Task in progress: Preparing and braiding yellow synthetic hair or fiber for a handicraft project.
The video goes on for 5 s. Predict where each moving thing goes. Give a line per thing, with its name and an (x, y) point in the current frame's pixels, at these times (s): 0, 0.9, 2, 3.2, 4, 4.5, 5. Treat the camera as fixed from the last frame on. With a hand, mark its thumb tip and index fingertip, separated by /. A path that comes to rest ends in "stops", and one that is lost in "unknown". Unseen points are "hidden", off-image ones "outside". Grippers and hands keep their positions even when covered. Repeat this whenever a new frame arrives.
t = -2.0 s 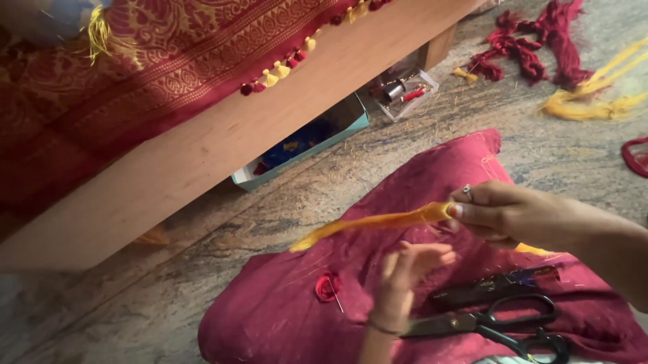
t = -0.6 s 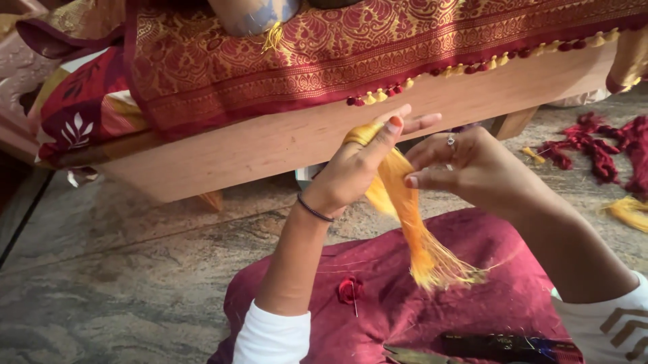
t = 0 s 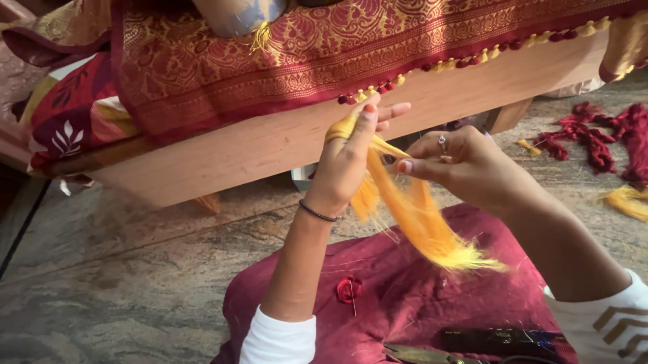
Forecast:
yellow fiber bundle: (390, 180) (347, 179) (315, 144) (364, 185) (459, 287) (460, 264) (462, 231)
thin yellow fiber strand: hidden hidden hidden hidden (591, 244) outside outside
left hand: (367, 105)/(384, 88) (322, 101)/(369, 117) (339, 114)/(361, 100) (383, 156)/(399, 166) unknown
right hand: (406, 168)/(400, 167) (422, 306)/(375, 282) (366, 181)/(355, 182) (418, 220)/(407, 228) (612, 198)/(606, 195) outside outside

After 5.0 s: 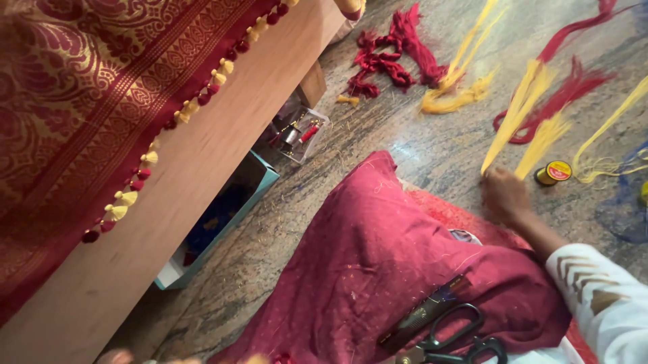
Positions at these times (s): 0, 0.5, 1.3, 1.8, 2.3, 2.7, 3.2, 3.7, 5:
yellow fiber bundle: (291, 325) (208, 345) outside (147, 338) (136, 355) (157, 350) (167, 363) outside outside
thin yellow fiber strand: (516, 116) (525, 163) stops
left hand: (132, 360)/(179, 333) (127, 297)/(199, 260) outside/(96, 296) (36, 311)/(104, 276) (7, 331)/(70, 293) (10, 341)/(83, 307) (23, 341)/(97, 307) outside/(54, 319) outside/(48, 331)
right hand: (488, 178)/(492, 181) (401, 185)/(401, 177) outside/(154, 350) (150, 331)/(156, 323) (141, 326)/(144, 319) (135, 343)/(148, 331) (142, 351)/(131, 339) outside/(122, 353) outside

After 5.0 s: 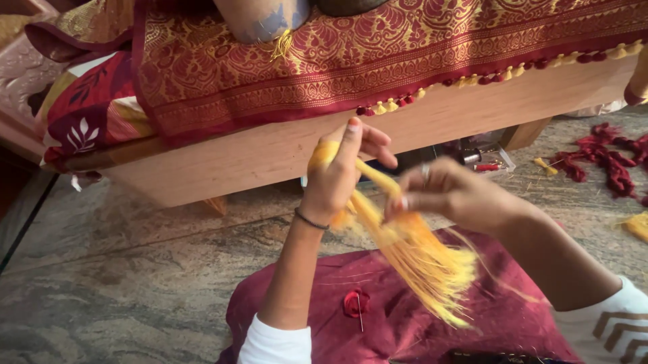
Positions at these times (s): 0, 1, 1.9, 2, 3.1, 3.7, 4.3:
yellow fiber bundle: (390, 217) (374, 225) (361, 215) (354, 189) (360, 187) (352, 176) (348, 169)
left hand: (349, 121)/(380, 141) (373, 139)/(380, 144) (371, 132)/(374, 137) (391, 146)/(394, 145) (412, 149)/(416, 150) (381, 128)/(394, 141) (379, 122)/(395, 140)
right hand: (399, 208)/(389, 214) (450, 328)/(407, 307) (462, 289)/(446, 280) (428, 218)/(416, 206) (417, 210)/(403, 192) (391, 196)/(382, 194) (402, 193)/(397, 192)

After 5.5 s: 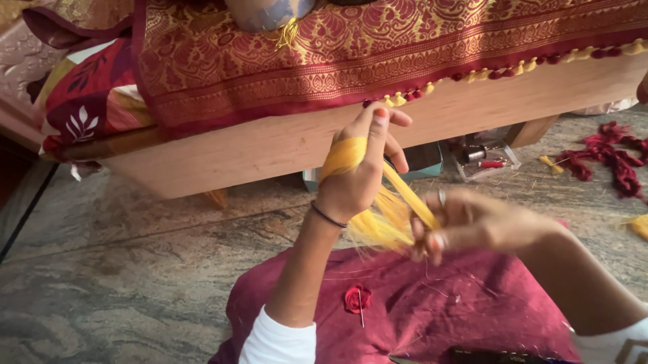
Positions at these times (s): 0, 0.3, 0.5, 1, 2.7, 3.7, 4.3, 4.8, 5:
yellow fiber bundle: (380, 192) (376, 192) (361, 192) (347, 174) (391, 230) (417, 226) (472, 252) (498, 260) (500, 258)
left hand: (380, 106)/(404, 121) (379, 110)/(394, 109) (368, 109)/(380, 104) (380, 138)/(390, 131) (343, 241)/(349, 249) (357, 243)/(356, 240) (384, 245)/(378, 253) (487, 268)/(485, 254) (483, 262)/(482, 260)
right hand: (431, 246)/(418, 241) (458, 321)/(435, 295) (511, 333)/(491, 321) (385, 196)/(374, 201) (547, 209)/(557, 213) (544, 230)/(543, 235) (631, 278)/(636, 285) (593, 289)/(589, 296) (561, 285)/(555, 292)

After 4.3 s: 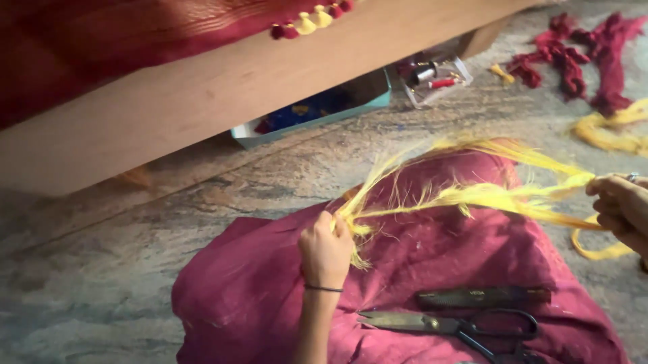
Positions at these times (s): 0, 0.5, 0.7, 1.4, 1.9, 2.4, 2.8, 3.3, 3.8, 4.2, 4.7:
yellow fiber bundle: (435, 197) (462, 200) (465, 198) (478, 186) (399, 199) (398, 185) (430, 185) (471, 201) (474, 201) (479, 203) (486, 199)
left hand: (340, 214)/(335, 224) (453, 213)/(449, 198) (448, 207)/(446, 205) (442, 193)/(432, 196) (359, 174)/(352, 187) (322, 191)/(323, 175) (342, 206)/(345, 196) (356, 238)/(358, 235) (365, 244)/(367, 240) (393, 242)/(398, 238) (452, 228)/(448, 224)
right hand: (591, 188)/(596, 194) (558, 210)/(554, 218) (528, 214)/(522, 222) (459, 201)/(453, 191) (436, 223)/(431, 223) (596, 152)/(593, 172) (577, 164)/(572, 181) (578, 203)/(576, 219) (589, 209)/(589, 227) (593, 209)/(588, 227) (574, 209)/(568, 225)

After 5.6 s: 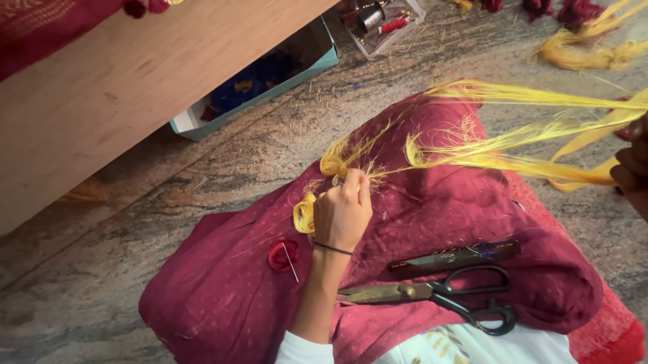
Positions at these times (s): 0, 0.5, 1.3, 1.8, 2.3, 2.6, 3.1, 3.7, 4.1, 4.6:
yellow fiber bundle: (446, 157) (451, 153) (444, 157) (419, 162) (403, 156) (402, 165) (406, 165) (391, 154) (377, 166) (384, 174)
left hand: (368, 177)/(363, 179) (437, 167)/(428, 156) (422, 171)/(423, 175) (367, 142)/(369, 144) (313, 143)/(308, 138) (330, 162)/(335, 145) (349, 174)/(353, 151) (361, 165)/(358, 151) (344, 170)/(344, 149) (343, 176)/(346, 157)
right hand: (634, 130)/(636, 141) (644, 116)/(631, 144) (442, 179)/(438, 182) (462, 211)/(462, 216) (595, 163)/(587, 176) (634, 121)/(631, 145) (621, 106)/(637, 115) (430, 166)/(423, 152) (404, 176)/(402, 167) (406, 190)/(405, 182)

